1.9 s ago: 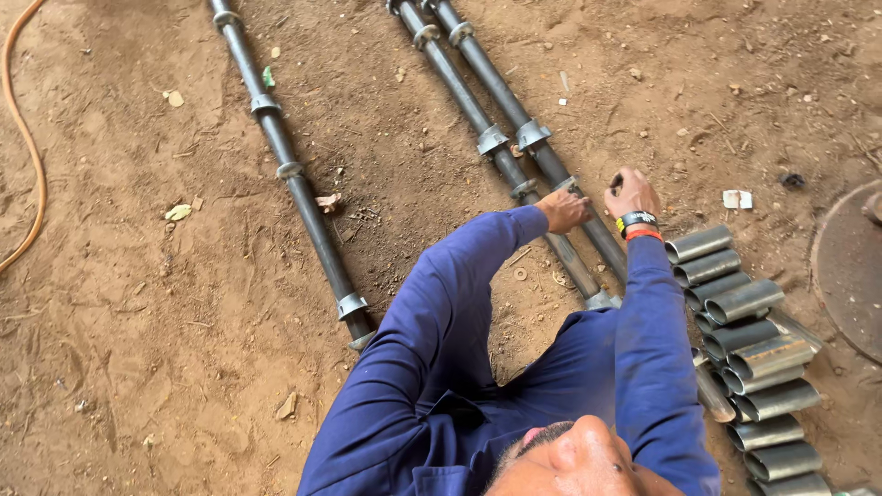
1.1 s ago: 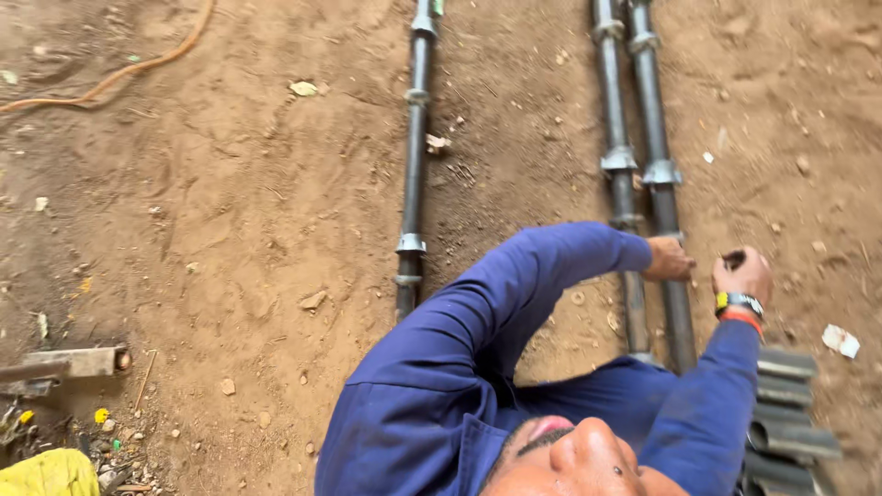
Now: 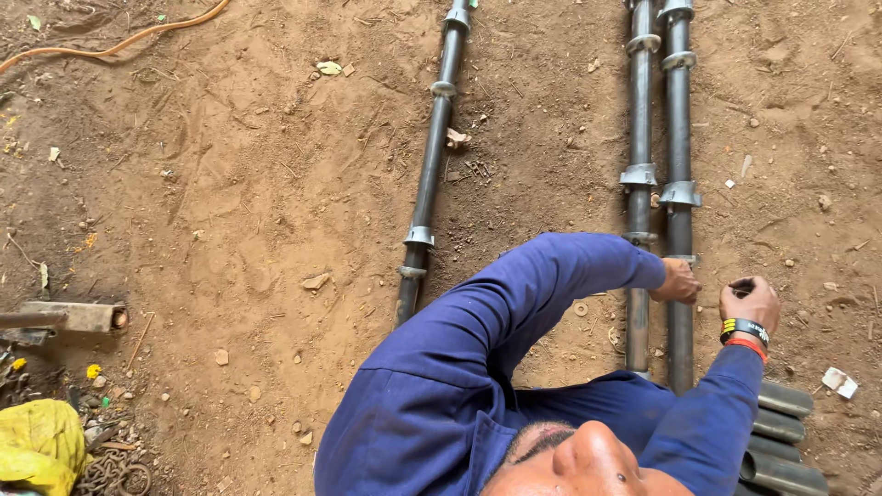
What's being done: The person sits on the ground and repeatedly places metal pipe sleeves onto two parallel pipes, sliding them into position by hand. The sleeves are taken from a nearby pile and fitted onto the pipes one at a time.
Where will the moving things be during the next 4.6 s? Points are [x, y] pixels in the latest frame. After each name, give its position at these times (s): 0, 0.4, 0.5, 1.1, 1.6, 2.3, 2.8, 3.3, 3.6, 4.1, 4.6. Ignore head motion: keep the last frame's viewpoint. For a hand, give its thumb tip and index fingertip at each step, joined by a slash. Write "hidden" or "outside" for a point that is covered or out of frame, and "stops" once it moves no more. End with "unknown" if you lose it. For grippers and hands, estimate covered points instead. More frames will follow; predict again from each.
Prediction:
small dark metal piece: [743, 288] [743, 288] [742, 288] [742, 290] [744, 289] [747, 289] [747, 292] [735, 289] [727, 287] [716, 284] [720, 285]
left hand: [671, 295]/[685, 298] [669, 297]/[683, 302] [671, 298]/[683, 301] [671, 299]/[680, 297] [673, 300]/[680, 296] [666, 299]/[685, 299] [675, 298]/[690, 302] [684, 300]/[680, 298] [652, 307]/[686, 309] [697, 284]/[716, 273] [710, 282]/[723, 280]
right hand: [728, 281]/[733, 284] [728, 286]/[733, 286] [727, 286]/[732, 286] [725, 287]/[732, 286] [730, 287]/[734, 285] [730, 283]/[738, 282] [728, 282]/[736, 285] [719, 271]/[740, 270] [757, 288]/[773, 285] [751, 287]/[759, 290] [733, 288]/[759, 291]

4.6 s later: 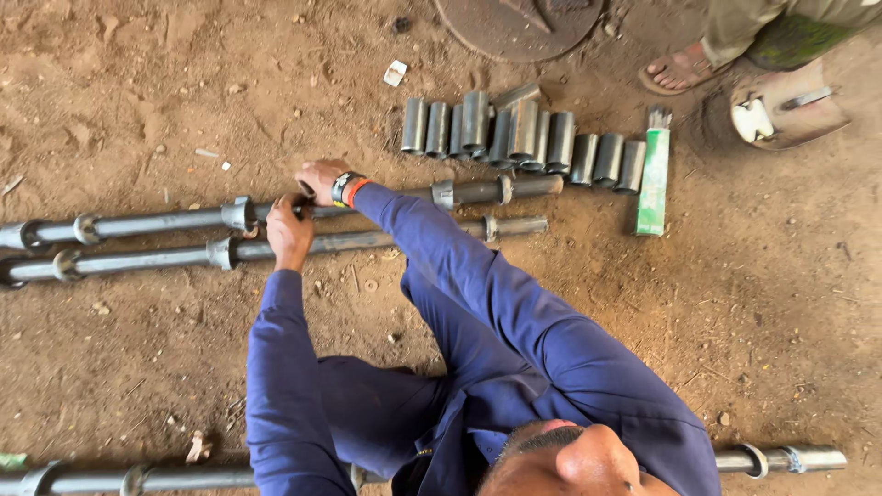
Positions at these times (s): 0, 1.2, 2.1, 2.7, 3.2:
small dark metal piece: [300, 204] [319, 204] hidden hidden [292, 181]
left hand: [306, 202]/[302, 192] [330, 213]/[317, 200] [303, 180]/[291, 174] unknown
right hand: [294, 205]/[291, 186] [324, 199]/[300, 167] [294, 177]/[261, 148] unknown

